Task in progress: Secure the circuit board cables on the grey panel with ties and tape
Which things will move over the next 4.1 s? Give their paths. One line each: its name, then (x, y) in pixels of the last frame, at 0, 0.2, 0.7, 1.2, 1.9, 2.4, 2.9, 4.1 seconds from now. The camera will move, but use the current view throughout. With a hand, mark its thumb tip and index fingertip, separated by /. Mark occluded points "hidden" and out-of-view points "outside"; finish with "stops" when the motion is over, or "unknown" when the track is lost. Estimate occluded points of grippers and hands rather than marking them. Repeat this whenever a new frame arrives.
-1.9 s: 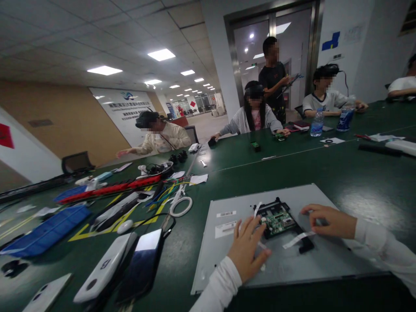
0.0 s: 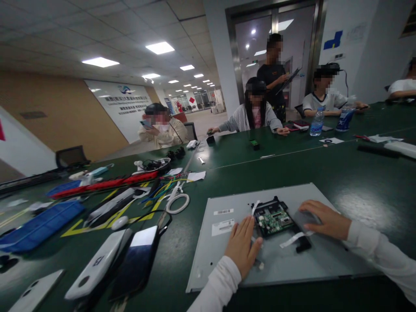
grey metal panel: (273, 230) (273, 230) (273, 230) (273, 232) (290, 244) (318, 258) (345, 239) (376, 206)
circuit board in black bracket with cables: (274, 219) (274, 219) (274, 219) (273, 220) (285, 222) (303, 226) (332, 215) (360, 191)
left hand: (261, 241)/(257, 221) (257, 237)/(254, 218) (264, 291)/(255, 229) unknown
right hand: (306, 226)/(299, 213) (306, 227)/(299, 214) (307, 227)/(299, 214) (293, 205)/(291, 192) (313, 204)/(314, 193) (370, 246)/(364, 223) (406, 254)/(404, 230) (341, 223)/(343, 200)

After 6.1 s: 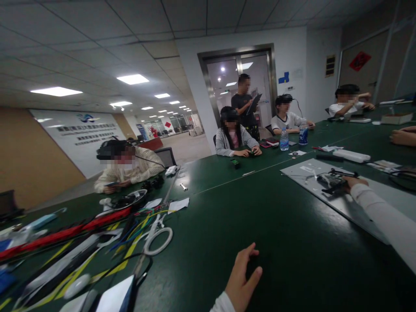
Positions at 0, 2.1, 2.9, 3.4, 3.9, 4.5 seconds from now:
circuit board in black bracket with cables: hidden hidden (255, 245) (252, 256) (249, 260) (249, 260)
left hand: (259, 268)/(255, 245) (261, 268)/(257, 244) (237, 265)/(230, 242) (219, 271)/(222, 261) (242, 295)/(227, 239) (243, 291)/(226, 238)

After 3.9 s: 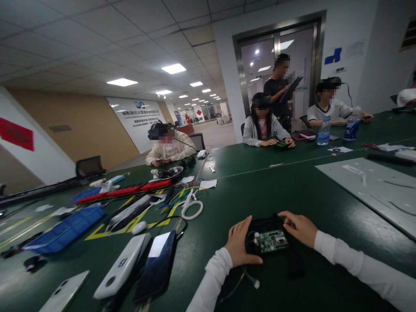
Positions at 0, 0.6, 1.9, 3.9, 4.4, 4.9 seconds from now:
circuit board in black bracket with cables: (271, 240) (272, 240) (267, 232) (269, 238) stops
left hand: (262, 267)/(251, 217) (263, 264)/(251, 216) (260, 254)/(245, 211) (263, 261)/(249, 216) (262, 262)/(248, 213) (263, 260)/(247, 212)

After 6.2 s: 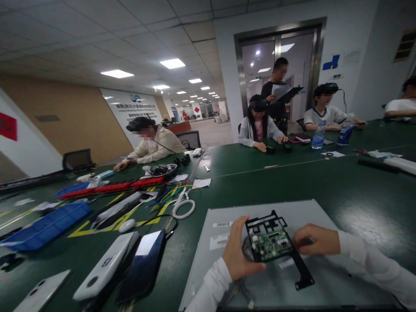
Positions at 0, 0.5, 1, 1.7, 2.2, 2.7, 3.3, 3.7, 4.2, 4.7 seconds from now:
circuit board in black bracket with cables: (270, 243) (269, 240) (285, 244) stops
long white tape strip: (300, 254) (297, 255) (302, 209) (298, 210) (298, 210) (300, 213) (300, 217) stops
short white tape strip: hidden hidden hidden (260, 223) (257, 219) (227, 212) (216, 230) (220, 231) (218, 230) (217, 229)
left hand: (263, 270)/(246, 218) (262, 265)/(243, 216) (279, 272)/(262, 216) (252, 224)/(255, 222) (254, 223)/(256, 220) (228, 217)/(228, 215) (215, 239)/(216, 231) (213, 240)/(217, 228) (233, 241)/(239, 235) (247, 254)/(248, 254)
right hand: (301, 252)/(300, 254) (308, 258)/(309, 257) (304, 216)/(303, 212) (304, 220)/(300, 213) (304, 220)/(299, 213) (305, 222)/(299, 214) (305, 224)/(300, 217) stops

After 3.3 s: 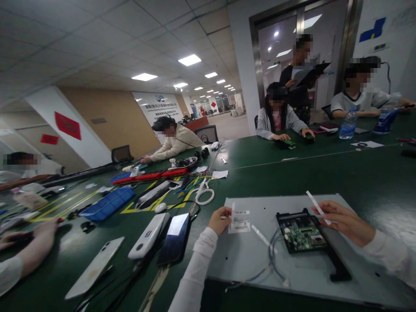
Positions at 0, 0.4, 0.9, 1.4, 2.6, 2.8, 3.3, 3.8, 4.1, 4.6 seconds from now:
white tape strip: (262, 237) (262, 237) (262, 237) (263, 240) (223, 198) (221, 204) (226, 210) stops
left hand: (231, 221)/(233, 214) (230, 222)/(233, 213) (248, 224)/(254, 219) (262, 237)/(262, 237) (224, 210)/(222, 205) (223, 217)/(220, 210) (226, 223)/(226, 215) (225, 223)/(227, 213) (224, 223)/(225, 211) (274, 241)/(273, 217)

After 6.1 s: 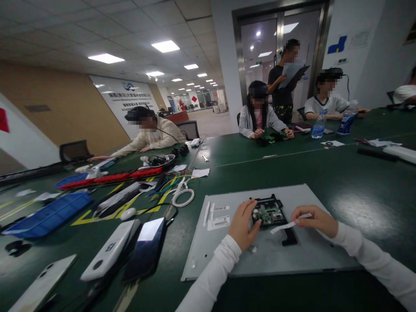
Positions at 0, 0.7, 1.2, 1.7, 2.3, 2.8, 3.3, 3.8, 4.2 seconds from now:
left hand: (260, 224)/(260, 205) (278, 247)/(284, 238) (279, 249)/(286, 238) (280, 249)/(286, 239) (280, 249)/(286, 240) (280, 249)/(286, 240) (280, 249)/(286, 239) (280, 248)/(286, 239) (278, 245)/(282, 238)

